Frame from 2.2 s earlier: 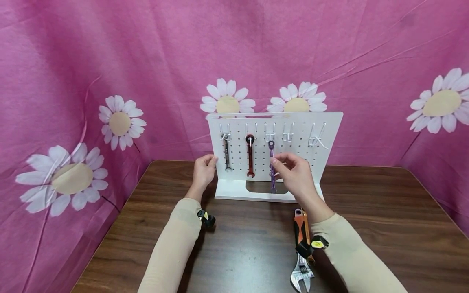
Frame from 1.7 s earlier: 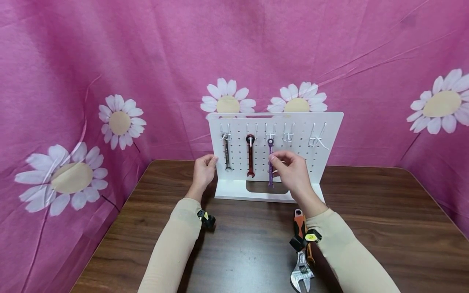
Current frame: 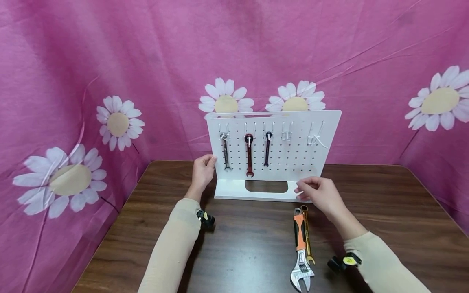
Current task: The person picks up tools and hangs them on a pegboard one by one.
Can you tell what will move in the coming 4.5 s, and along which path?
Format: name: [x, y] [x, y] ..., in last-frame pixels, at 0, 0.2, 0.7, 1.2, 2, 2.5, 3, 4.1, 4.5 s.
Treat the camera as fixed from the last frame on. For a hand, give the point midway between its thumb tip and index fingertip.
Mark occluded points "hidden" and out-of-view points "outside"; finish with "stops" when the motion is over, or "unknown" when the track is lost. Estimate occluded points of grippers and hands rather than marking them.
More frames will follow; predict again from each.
gold combination wrench: [307, 234] [307, 234] [307, 234] [307, 234] [307, 235] [309, 234] [313, 235] [311, 209] [307, 199]
right hand: [304, 185] [310, 197] [314, 216] [315, 227] [314, 229] [314, 232] [316, 232] [313, 204] [310, 193]

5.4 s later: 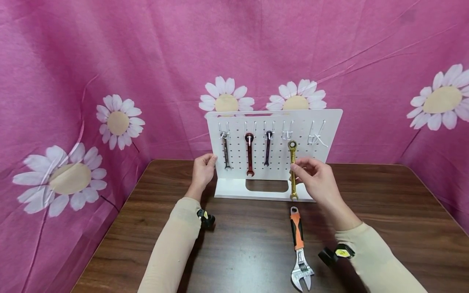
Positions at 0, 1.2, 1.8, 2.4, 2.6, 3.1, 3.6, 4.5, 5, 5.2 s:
gold combination wrench: [293, 170] [286, 156] [284, 150] stops
orange-handled adjustable wrench: [299, 247] [299, 247] [299, 247] [299, 247] [299, 247] [299, 247] [299, 247] [299, 247] [305, 249] [309, 245]
right hand: [298, 166] [291, 152] [296, 160] [305, 177] [308, 187] [312, 201] [308, 219] [303, 234] [307, 235] [309, 229]

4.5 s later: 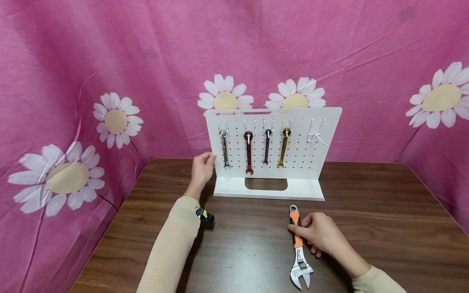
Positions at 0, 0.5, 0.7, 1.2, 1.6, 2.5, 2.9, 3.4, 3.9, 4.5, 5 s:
orange-handled adjustable wrench: [298, 245] [304, 247] [308, 243] [312, 232] [312, 227] [321, 208] [323, 190] [322, 181] [317, 173] [312, 164] [310, 159]
right hand: [302, 232] [307, 233] [308, 227] [311, 215] [312, 209] [327, 189] [332, 173] [330, 165] [324, 159] [319, 150] [316, 153]

